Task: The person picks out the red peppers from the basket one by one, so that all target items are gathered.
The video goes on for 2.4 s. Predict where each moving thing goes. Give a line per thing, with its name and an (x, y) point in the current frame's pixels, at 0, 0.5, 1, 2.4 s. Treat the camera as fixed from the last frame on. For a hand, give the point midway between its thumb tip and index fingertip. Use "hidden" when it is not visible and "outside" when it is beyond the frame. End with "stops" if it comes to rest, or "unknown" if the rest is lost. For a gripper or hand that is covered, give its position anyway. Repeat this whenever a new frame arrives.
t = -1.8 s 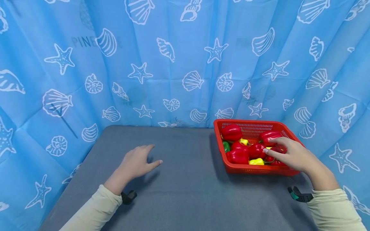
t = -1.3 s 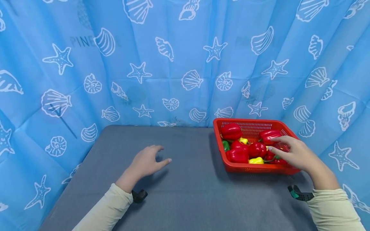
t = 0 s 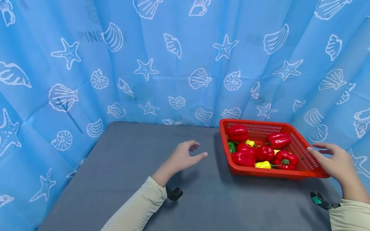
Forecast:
left hand: (207, 150) (216, 149) (221, 142) (228, 142)

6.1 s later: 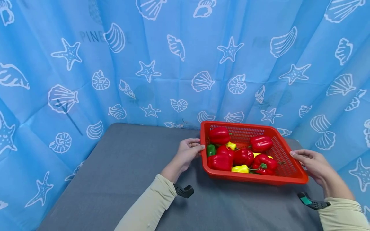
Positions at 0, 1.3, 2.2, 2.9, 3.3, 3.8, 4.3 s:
red plastic basket: (250, 153) (224, 149) (205, 146) stops
red bell pepper with green stem: (265, 164) (239, 160) (221, 157) stops
red bell pepper: (220, 135) (198, 133) (182, 131) stops
left hand: (206, 143) (182, 141) (164, 137) stops
right hand: (296, 154) (267, 149) (249, 146) stops

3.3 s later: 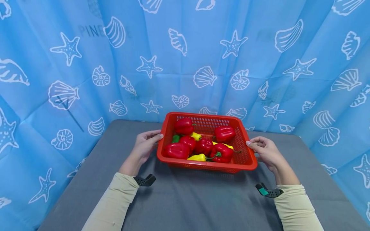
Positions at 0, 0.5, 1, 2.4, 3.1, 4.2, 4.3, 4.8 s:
right hand: (250, 142) (250, 142) (251, 142) (254, 135) (242, 140) (229, 147) (229, 148) (227, 150)

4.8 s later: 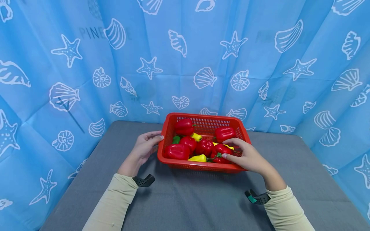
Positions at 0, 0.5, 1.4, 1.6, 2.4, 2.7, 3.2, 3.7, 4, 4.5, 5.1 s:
red bell pepper with green stem: (222, 153) (222, 153) (222, 153) (222, 153) (222, 153) (223, 152) (223, 151) (228, 147) (233, 143) (243, 139) (255, 136)
right hand: (228, 150) (227, 150) (226, 152) (226, 152) (227, 150) (228, 149) (229, 147) (235, 143) (240, 140) (251, 136) (263, 133)

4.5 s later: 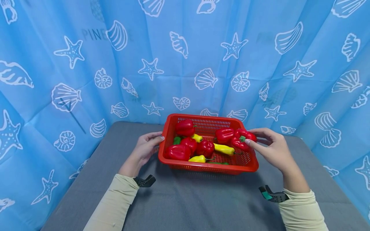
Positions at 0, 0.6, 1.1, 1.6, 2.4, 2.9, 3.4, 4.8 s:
red bell pepper with green stem: (244, 140) (256, 137) (262, 138) (266, 140) (279, 146) (285, 149) (291, 152) (286, 161)
right hand: (251, 137) (264, 134) (270, 134) (275, 136) (288, 142) (296, 145) (302, 147) (296, 149)

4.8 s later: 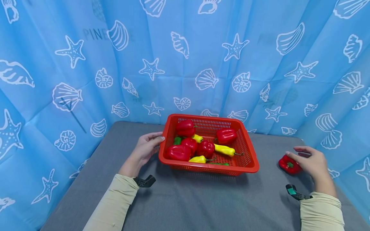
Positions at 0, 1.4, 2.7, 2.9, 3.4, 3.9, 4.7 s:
right hand: (297, 150) (291, 141) (276, 135) (271, 133) (250, 122) (228, 117) (199, 118)

